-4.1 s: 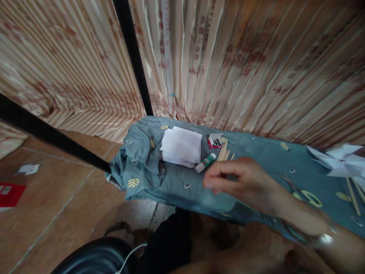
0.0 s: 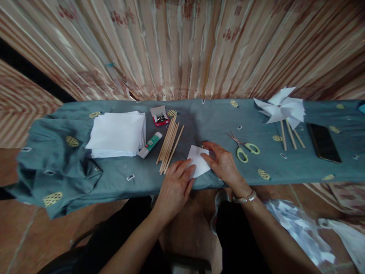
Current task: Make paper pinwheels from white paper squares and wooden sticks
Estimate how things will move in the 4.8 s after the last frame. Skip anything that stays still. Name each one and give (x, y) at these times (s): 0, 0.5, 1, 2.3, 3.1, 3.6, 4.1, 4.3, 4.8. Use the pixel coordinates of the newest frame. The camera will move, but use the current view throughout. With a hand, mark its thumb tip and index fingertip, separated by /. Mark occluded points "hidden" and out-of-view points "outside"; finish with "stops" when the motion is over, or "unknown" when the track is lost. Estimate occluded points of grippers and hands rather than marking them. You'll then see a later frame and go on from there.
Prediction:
white paper square: (198, 161) (198, 160) (198, 160) (201, 161) (202, 162) (204, 158) (203, 158) (204, 159) (212, 162)
left hand: (192, 178)/(196, 167) (196, 180)/(198, 169) (195, 184)/(197, 169) (177, 195)/(188, 180) (175, 202)/(184, 184) (180, 200)/(187, 183) (189, 178)/(186, 158) (192, 174)/(186, 153) (203, 178)/(196, 154)
right hand: (203, 154)/(202, 144) (203, 153)/(200, 144) (201, 158)/(201, 144) (228, 157)/(231, 144) (235, 154)/(233, 141) (205, 179)/(198, 167) (200, 176)/(206, 156) (200, 175)/(208, 153) (206, 171)/(215, 151)

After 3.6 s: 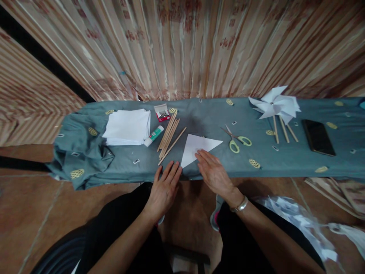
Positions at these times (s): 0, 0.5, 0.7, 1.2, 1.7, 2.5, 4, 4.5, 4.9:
white paper square: (198, 148) (197, 147) (198, 148) (204, 149) (209, 150) (212, 156) (202, 151) stops
left hand: (177, 183)/(183, 168) (185, 164)/(182, 146) (187, 161)/(182, 143) (195, 162)/(191, 142) (196, 162)/(205, 153) (196, 162)/(200, 163) (203, 175)/(207, 162) (202, 176)/(206, 161) unknown
right hand: (199, 165)/(193, 155) (194, 162)/(200, 146) (194, 161)/(202, 144) (199, 157)/(207, 140) (221, 155)/(224, 140) (229, 168)/(219, 161) (213, 146)/(213, 149) stops

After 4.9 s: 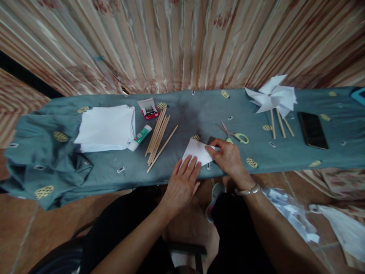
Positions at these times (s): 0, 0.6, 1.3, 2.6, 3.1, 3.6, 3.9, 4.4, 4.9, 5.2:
white paper square: (198, 152) (198, 152) (198, 151) (199, 156) (199, 155) (195, 154) (201, 146) (208, 165) (216, 156) (205, 137)
right hand: (208, 146)/(209, 149) (208, 146)/(209, 149) (204, 150)/(208, 139) (229, 151)/(234, 137) (210, 149)/(212, 135) (208, 149)/(206, 147) (220, 160)/(218, 158) (232, 189)/(228, 189) (234, 140)/(234, 131) (231, 140)/(232, 135)

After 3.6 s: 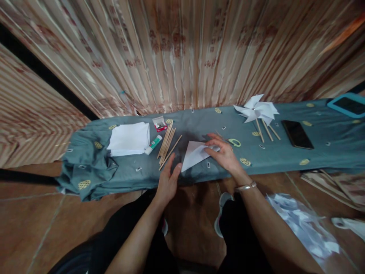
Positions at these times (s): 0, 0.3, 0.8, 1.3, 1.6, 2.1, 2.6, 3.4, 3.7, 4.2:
white paper square: (196, 153) (199, 145) (204, 156) (206, 145) (199, 134) (188, 134) (179, 132) (174, 126) (173, 125) (183, 129)
green-handled scissors: (230, 142) (230, 142) (230, 142) (225, 140) (225, 141) (224, 148) (217, 153) (210, 160) (210, 163) (209, 164)
left hand: (180, 163)/(176, 154) (178, 156)/(177, 153) (192, 167)/(192, 167) (187, 150)/(180, 143) (184, 140)/(179, 137) (173, 140)/(171, 142) (163, 135)/(163, 133) (160, 133)/(158, 135) (159, 133)/(157, 135) (169, 136)/(167, 135)
right hand: (205, 149)/(204, 148) (213, 153)/(212, 152) (220, 168)/(218, 168) (228, 143)/(227, 137) (225, 143)/(226, 140) (227, 151)/(227, 148) (219, 158)/(215, 152) (213, 167)/(205, 158) (211, 172)/(199, 162) (210, 173)/(198, 163)

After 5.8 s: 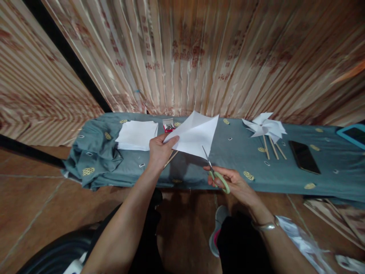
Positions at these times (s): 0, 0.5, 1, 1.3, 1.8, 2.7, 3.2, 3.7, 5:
white paper square: (196, 135) (195, 135) (199, 139) (202, 138) (202, 139) (199, 139) (200, 138) (203, 140) (206, 142)
left hand: (180, 137)/(178, 135) (179, 137)/(178, 135) (182, 139)/(180, 139) (184, 140)/(183, 139) (184, 141)/(184, 139) (184, 140)/(182, 138) (186, 139)/(183, 137) (189, 142)/(186, 140) (191, 146)/(188, 144)
right hand: (212, 181)/(203, 170) (210, 179)/(202, 170) (210, 181)/(202, 172) (211, 181)/(203, 172) (211, 182)/(204, 172) (206, 185)/(202, 172) (209, 183)/(204, 172) (209, 183)/(208, 174) (211, 183)/(210, 174)

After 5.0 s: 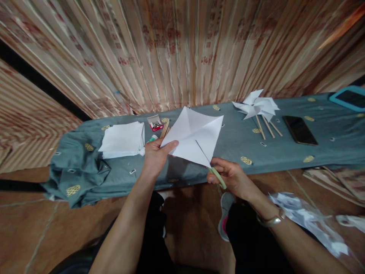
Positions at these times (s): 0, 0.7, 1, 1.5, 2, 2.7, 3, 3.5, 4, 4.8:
white paper square: (194, 135) (189, 135) (193, 135) (198, 138) (198, 138) (197, 138) (197, 138) (186, 135) (203, 163) (200, 142)
green-handled scissors: (212, 167) (219, 171) (220, 171) (216, 168) (216, 168) (215, 167) (215, 166) (239, 163) (228, 160) (219, 146)
left hand: (179, 143)/(176, 141) (174, 140)/(172, 139) (178, 142)/(176, 141) (184, 144)/(181, 144) (184, 144)/(181, 145) (184, 144)/(181, 144) (183, 144)/(181, 143) (174, 142)/(171, 140) (190, 160)/(187, 162) (210, 159)/(200, 147)
right hand: (205, 180)/(205, 169) (225, 182)/(210, 178) (224, 180)/(210, 178) (215, 176)/(214, 179) (214, 175)/(214, 179) (213, 175)/(213, 179) (212, 175)/(210, 178) (235, 169)/(230, 167) (221, 162)/(222, 145) (210, 152)/(214, 143)

